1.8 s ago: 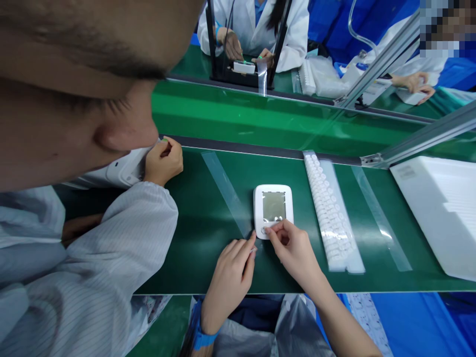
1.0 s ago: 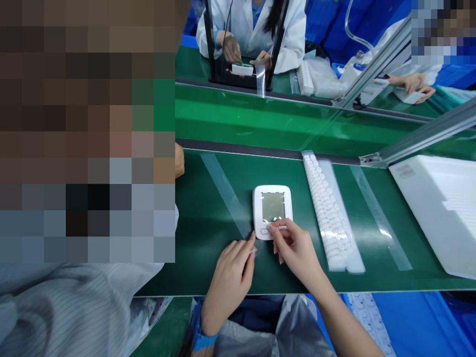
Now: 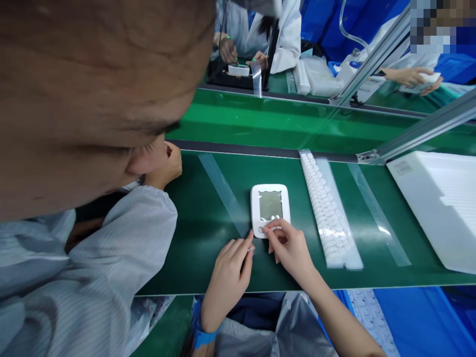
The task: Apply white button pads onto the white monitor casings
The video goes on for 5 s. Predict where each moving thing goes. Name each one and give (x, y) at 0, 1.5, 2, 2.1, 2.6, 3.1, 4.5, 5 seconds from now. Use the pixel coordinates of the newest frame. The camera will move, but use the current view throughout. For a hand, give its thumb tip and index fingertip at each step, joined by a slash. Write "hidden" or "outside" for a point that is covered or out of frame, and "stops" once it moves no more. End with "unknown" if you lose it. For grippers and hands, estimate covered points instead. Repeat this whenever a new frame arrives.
right hand: (264, 228)/(266, 232) (273, 231)/(269, 235) (279, 236)/(274, 238) (280, 235)/(274, 238) (287, 234)/(282, 236) (305, 229)/(296, 234) (312, 233)/(304, 244) (311, 234)/(316, 240)

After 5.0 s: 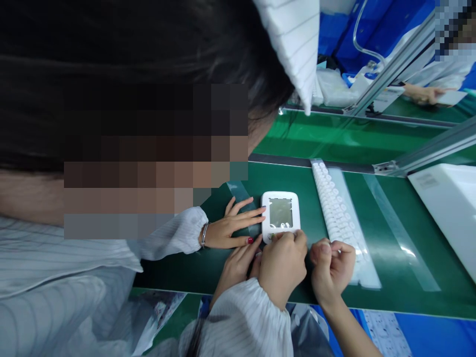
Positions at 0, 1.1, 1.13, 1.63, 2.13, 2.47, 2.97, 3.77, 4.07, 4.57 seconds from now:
clear plastic backing strip: (238, 192) (238, 192) (238, 192) (238, 192) (238, 192) (238, 192) (238, 192) (240, 213) stops
left hand: (252, 240)/(269, 219) (253, 241)/(266, 224) (252, 241)/(266, 224) (250, 240)/(268, 222) (252, 239)/(270, 222) (253, 239)/(270, 222) (255, 240)/(264, 230) (259, 261)/(261, 246) stops
right hand: (324, 245)/(329, 252) (321, 245)/(324, 253) (321, 245)/(324, 253) (320, 246)/(323, 254) (320, 246)/(322, 254) (321, 247)/(323, 254) (319, 248)/(322, 255) (270, 260)/(264, 261) stops

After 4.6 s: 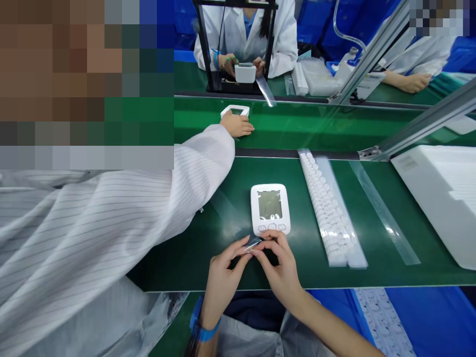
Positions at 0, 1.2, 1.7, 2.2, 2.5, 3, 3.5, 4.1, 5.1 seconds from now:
clear plastic backing strip: (227, 208) (224, 203) (227, 201) (227, 201) (227, 201) (227, 201) (226, 200) (227, 200) (226, 195)
left hand: (248, 253)/(249, 238) (251, 252)/(254, 234) (252, 252)/(256, 234) (251, 252)/(255, 235) (251, 252)/(255, 235) (253, 252)/(256, 233) (252, 251)/(257, 233) (251, 252)/(255, 235) (276, 245)/(282, 254)
right hand: (256, 249)/(255, 252) (284, 224)/(285, 229) (283, 225)/(284, 230) (284, 225)/(285, 231) (284, 225)/(286, 232) (283, 225)/(285, 232) (284, 226)/(286, 233) (289, 226)/(287, 226) (287, 247)/(286, 250)

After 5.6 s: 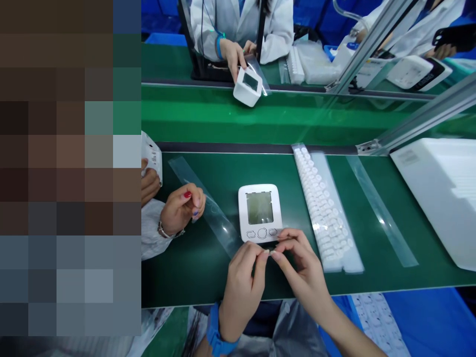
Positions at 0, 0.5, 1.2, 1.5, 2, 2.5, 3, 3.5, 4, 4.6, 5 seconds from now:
left hand: (261, 251)/(267, 266) (256, 249)/(259, 235) (259, 250)/(259, 226) (258, 249)/(259, 226) (258, 249)/(259, 227) (259, 249)/(260, 225) (258, 249)/(260, 226) (258, 249)/(260, 229) (265, 253)/(270, 228) (265, 256)/(275, 233) (266, 256)/(275, 233)
right hand: (276, 250)/(276, 255) (278, 230)/(279, 237) (276, 230)/(278, 237) (276, 230)/(278, 237) (276, 230)/(277, 237) (276, 230)/(277, 237) (276, 230)/(277, 238) (279, 232)/(278, 234) (277, 232)/(276, 233) (279, 230)/(275, 232) (280, 229)/(275, 232)

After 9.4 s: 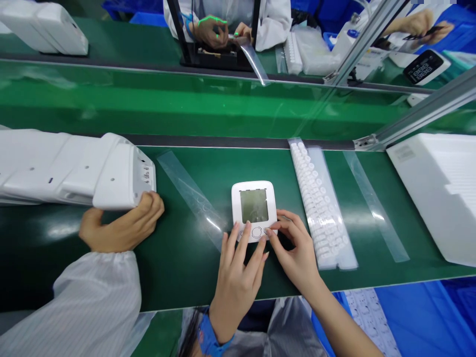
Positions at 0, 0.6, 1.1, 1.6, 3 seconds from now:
left hand: (259, 255)/(268, 236) (258, 255)/(267, 236) (258, 255)/(266, 237) (258, 255)/(267, 234) (246, 253)/(241, 246)
right hand: (271, 230)/(270, 231) (268, 230)/(269, 231) (269, 230)/(269, 231) (271, 227)/(272, 229) (291, 239)/(302, 267)

